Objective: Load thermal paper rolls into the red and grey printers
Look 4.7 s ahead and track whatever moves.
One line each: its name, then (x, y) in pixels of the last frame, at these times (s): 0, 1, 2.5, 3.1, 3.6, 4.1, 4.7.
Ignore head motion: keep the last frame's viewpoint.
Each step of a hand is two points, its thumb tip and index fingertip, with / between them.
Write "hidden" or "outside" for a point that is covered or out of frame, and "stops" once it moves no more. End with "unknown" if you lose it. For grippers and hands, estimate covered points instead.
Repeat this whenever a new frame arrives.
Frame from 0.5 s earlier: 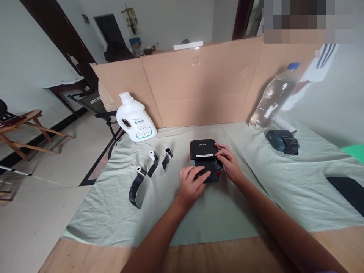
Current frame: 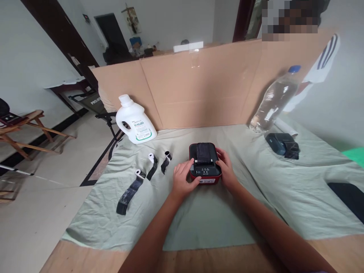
red and black thermal printer: (205, 163) (206, 163) (157, 132) (149, 144) stops
dark grey thermal printer: (282, 145) (282, 145) (282, 145) (282, 145) (281, 142) (269, 150) (215, 173)
left hand: (199, 176)/(194, 159) (199, 176)/(189, 157) (146, 141)/(148, 127) (138, 151)/(141, 142) (186, 191)/(192, 179) (205, 209)/(213, 194) (205, 210)/(212, 195)
right hand: (217, 161)/(216, 149) (220, 163)/(215, 154) (156, 145)/(159, 128) (152, 153)/(151, 142) (274, 142)/(288, 136) (259, 146)/(270, 139) (207, 168)/(216, 160)

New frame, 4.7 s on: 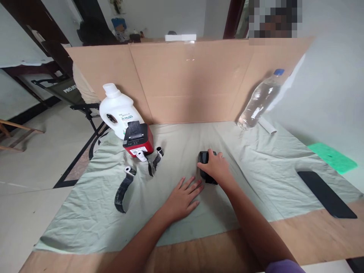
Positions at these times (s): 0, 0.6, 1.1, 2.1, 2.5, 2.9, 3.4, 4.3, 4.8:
dark grey thermal printer: (208, 167) (202, 165) (200, 167) (201, 167) (202, 166) (200, 163) stops
black paper roll with short tail: hidden hidden hidden hidden (201, 162) (201, 162) (201, 157) (132, 157) (103, 181)
left hand: (199, 202)/(205, 187) (186, 174)/(189, 168) (190, 170)/(192, 159) (190, 168)/(192, 160) (195, 168)/(193, 159) (196, 168)/(192, 159) (187, 162)/(193, 160) (135, 156)/(137, 141) (111, 179)/(106, 177)
right hand: (200, 163)/(208, 154) (208, 153)/(207, 146) (209, 157)/(203, 149) (210, 158)/(208, 149) (217, 155)/(211, 150) (205, 155)/(202, 155) (205, 158)/(203, 154) (150, 151)/(155, 143) (169, 186)/(168, 182)

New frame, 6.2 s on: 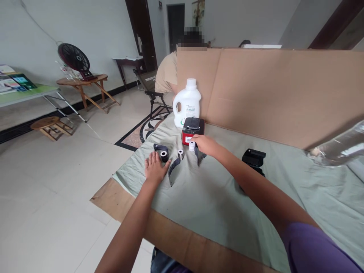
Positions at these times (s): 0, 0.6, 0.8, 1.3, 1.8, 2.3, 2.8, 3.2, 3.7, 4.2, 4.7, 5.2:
dark grey thermal printer: (253, 166) (253, 166) (253, 166) (253, 166) (253, 166) (253, 166) (253, 166) (253, 166) (253, 166) (308, 177) (283, 177) (276, 185)
white paper roll with black tail: (192, 146) (193, 148) (192, 148) (218, 159) (232, 176) (239, 173) (251, 177) (251, 175) (250, 174) (251, 175) hidden hidden
right hand: (200, 144)/(192, 145) (202, 144)/(195, 146) (199, 145)/(193, 146) (225, 156)/(223, 158) (238, 172)/(234, 168) (252, 174)/(250, 175) (260, 172)/(249, 167) (257, 170)/(249, 165) (256, 171)/(250, 168) (260, 163)/(258, 158) (256, 175)/(251, 166) (255, 176)/(254, 166)

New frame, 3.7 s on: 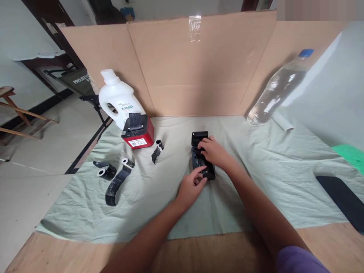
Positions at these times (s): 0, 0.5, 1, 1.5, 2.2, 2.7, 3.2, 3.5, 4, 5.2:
red and black thermal printer: (138, 132) (138, 132) (138, 132) (138, 132) (138, 132) (138, 132) (138, 132) (138, 132) (133, 132) (203, 151)
dark grey thermal printer: (201, 156) (202, 158) (201, 162) (202, 162) (211, 152) (280, 135) stops
left hand: (205, 179)/(206, 168) (204, 181)/(208, 177) (203, 181)/(207, 179) (203, 182)/(207, 178) (206, 187)/(212, 187) (211, 196)/(216, 195) (171, 171)/(178, 168) (110, 132)/(110, 131) (115, 129)/(121, 128) (191, 160)/(184, 146)
right hand: (204, 150)/(199, 150) (204, 143)/(202, 138) (204, 155)/(200, 147) (204, 156)/(203, 146) (210, 164)/(219, 140) (273, 137)/(296, 124) (225, 140)/(236, 121) (145, 144)/(150, 130) (136, 144)/(145, 128) (203, 167)/(217, 146)

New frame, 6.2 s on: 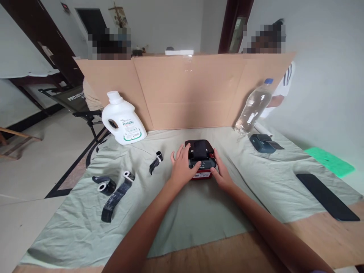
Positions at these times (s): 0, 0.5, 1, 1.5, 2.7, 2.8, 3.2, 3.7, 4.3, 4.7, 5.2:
paper roll with long black tail: (129, 177) (129, 177) (129, 177) (129, 177) (125, 179) (125, 180) (128, 179) (175, 155) (204, 154) (200, 157) (200, 159)
black paper roll with matte tail: hidden (201, 158) (200, 156) (183, 146) hidden hidden (139, 175) stops
left hand: (200, 161)/(192, 145) (197, 173)/(198, 161) (197, 183)/(193, 164) (194, 190)/(187, 168) unknown
right hand: (211, 167)/(215, 150) (210, 149)/(204, 150) (197, 154)/(193, 155) (180, 145)/(178, 138) (121, 177)/(123, 175) (124, 178)/(123, 178) (127, 183)/(124, 182) (178, 160)/(175, 152) (208, 146)/(207, 143) (203, 153)/(201, 150) (204, 147)/(205, 149)

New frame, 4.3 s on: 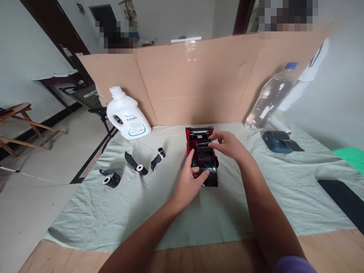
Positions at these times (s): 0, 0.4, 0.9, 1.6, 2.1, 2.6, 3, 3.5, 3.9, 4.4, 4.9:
red and black thermal printer: (201, 154) (201, 154) (201, 154) (201, 156) (201, 158) (202, 158) (201, 157) (202, 158) (151, 130) (140, 143) (139, 144)
left hand: (210, 169)/(192, 150) (206, 168)/(191, 153) (206, 168)/(199, 156) (204, 171)/(205, 171) (189, 156)/(188, 152) (189, 156)/(189, 152) (189, 157)/(188, 152) (190, 158)/(191, 151) (134, 128)/(139, 125) (129, 140)/(132, 140) (126, 142)/(121, 136)
right hand: (209, 144)/(209, 140) (205, 150)/(202, 147) (204, 145)/(207, 147) (212, 153)/(211, 141) (211, 153)/(210, 142) (212, 151)/(211, 143) (212, 154)/(211, 144) (209, 165)/(209, 152) (152, 140)/(156, 119) (140, 145)/(143, 139) (155, 148)/(157, 140)

